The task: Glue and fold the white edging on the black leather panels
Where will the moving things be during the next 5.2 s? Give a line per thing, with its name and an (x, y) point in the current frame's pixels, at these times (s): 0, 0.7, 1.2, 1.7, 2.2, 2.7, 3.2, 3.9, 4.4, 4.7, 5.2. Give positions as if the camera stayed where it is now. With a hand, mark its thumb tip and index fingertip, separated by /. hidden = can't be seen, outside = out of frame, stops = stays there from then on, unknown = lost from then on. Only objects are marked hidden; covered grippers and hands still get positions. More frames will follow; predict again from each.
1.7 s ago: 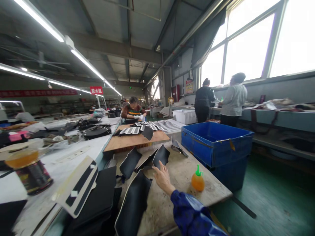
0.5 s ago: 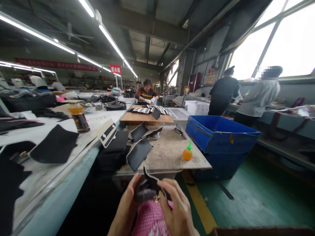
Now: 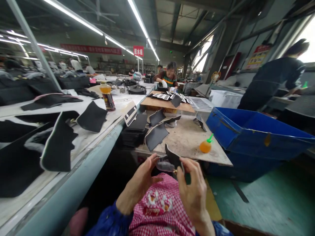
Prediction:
black leather panel with wrapped handle: (172, 161) (175, 201) (176, 223) outside outside outside outside outside outside outside outside
left hand: (148, 155)/(156, 153) (158, 175)/(162, 171) (157, 191)/(160, 181) (161, 187)/(165, 187) (167, 217)/(170, 204) (156, 222)/(168, 225) (159, 226)/(167, 228) (161, 222)/(164, 232) (162, 224)/(165, 232) (159, 222)/(163, 230) (159, 220)/(158, 205)
right hand: (182, 169)/(180, 161) (192, 180)/(189, 170) (193, 187)/(191, 182) (204, 224)/(199, 226) (189, 209)/(191, 214) (183, 230)/outside (182, 228)/(182, 234) outside/(192, 213) (175, 230)/(172, 231) (172, 224)/(170, 231) (181, 213)/(184, 222)

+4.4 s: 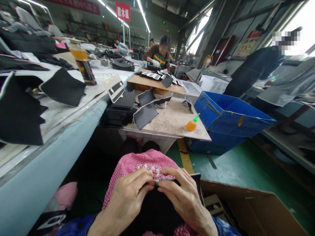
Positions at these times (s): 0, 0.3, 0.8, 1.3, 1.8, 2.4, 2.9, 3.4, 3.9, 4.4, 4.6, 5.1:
black leather panel with wrapped handle: (158, 207) (154, 202) (156, 193) (161, 196) (173, 196) (183, 203) (182, 201) (192, 200) (196, 206) (199, 202) (196, 202) (159, 195)
left hand: (150, 182)/(153, 187) (148, 180)/(151, 185) (148, 175)/(147, 165) (143, 172)/(141, 174) (161, 169)/(159, 173) (151, 179)/(157, 177) (161, 173)/(162, 177) (159, 178)/(159, 173) (170, 173)/(165, 178) (171, 179)/(164, 161) (158, 168)/(154, 172) (159, 166)/(153, 174)
right hand: (162, 185)/(159, 185) (160, 180)/(158, 184) (169, 169)/(171, 175) (168, 168)/(171, 174) (165, 168)/(163, 174) (171, 175)/(173, 162) (168, 173)/(167, 177) (184, 172)/(189, 172) (180, 176)/(189, 175) (195, 163)/(199, 169) (190, 161)/(192, 162) (162, 169)/(162, 172)

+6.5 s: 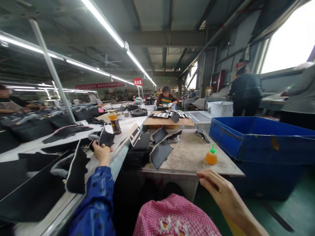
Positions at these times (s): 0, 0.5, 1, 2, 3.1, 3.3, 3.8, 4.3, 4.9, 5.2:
black leather panel with wrapped handle: (106, 138) (108, 138) (113, 137) (122, 141) stops
black leather panel with white edging: (161, 153) (161, 153) (161, 153) (174, 219) outside outside outside outside outside outside
left hand: (106, 139)/(101, 140) (109, 145)/(107, 149) (115, 146)/(107, 145) (160, 191)/(158, 186) (170, 212)/(167, 209) (166, 208)/(165, 204) (166, 218)/(169, 209) (163, 218)/(165, 215) (179, 214)/(184, 211) (178, 210)/(181, 218)
right hand: (200, 179)/(197, 178) (200, 189)/(197, 189) (202, 192)/(198, 194) (199, 201)/(194, 190) (198, 222)/(189, 207) (197, 216)/(188, 207) (193, 214)/(201, 221) (195, 212)/(200, 220) (191, 212)/(197, 221) (189, 211)/(195, 220)

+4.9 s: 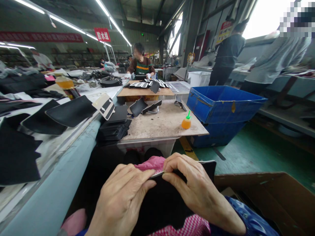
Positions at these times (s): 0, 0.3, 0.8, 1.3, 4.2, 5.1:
black leather panel with white edging: (162, 202) (163, 202) (171, 197) (166, 208) (165, 202) (150, 209)
left hand: (150, 177)/(156, 173) (149, 175)/(152, 180) (148, 182)/(152, 188) (147, 184)/(152, 185) (132, 190)/(133, 190) (141, 177)/(143, 186)
right hand: (163, 172)/(168, 178) (161, 171)/(166, 178) (188, 170)/(179, 146) (162, 182)/(162, 174) (168, 177)/(163, 171) (148, 179)/(147, 176)

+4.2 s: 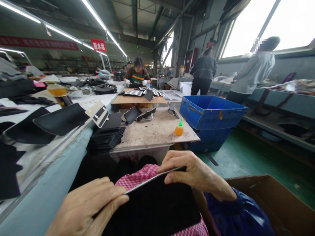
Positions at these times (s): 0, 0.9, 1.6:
black leather panel with white edging: (157, 205) (146, 211) (141, 206)
left hand: (126, 198)/(126, 198) (135, 184)/(137, 193) (130, 184)/(131, 190)
right hand: (161, 182)/(156, 177) (142, 185)/(141, 183) (138, 179)/(141, 182)

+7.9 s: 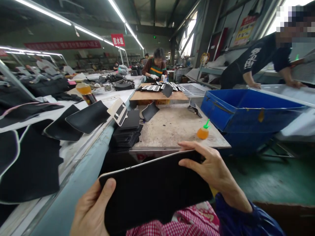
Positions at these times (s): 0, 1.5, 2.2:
black leather panel with white edging: (155, 190) (175, 201) (186, 209)
right hand: (176, 158)/(177, 147) (185, 168)/(189, 171) (190, 176)/(192, 179)

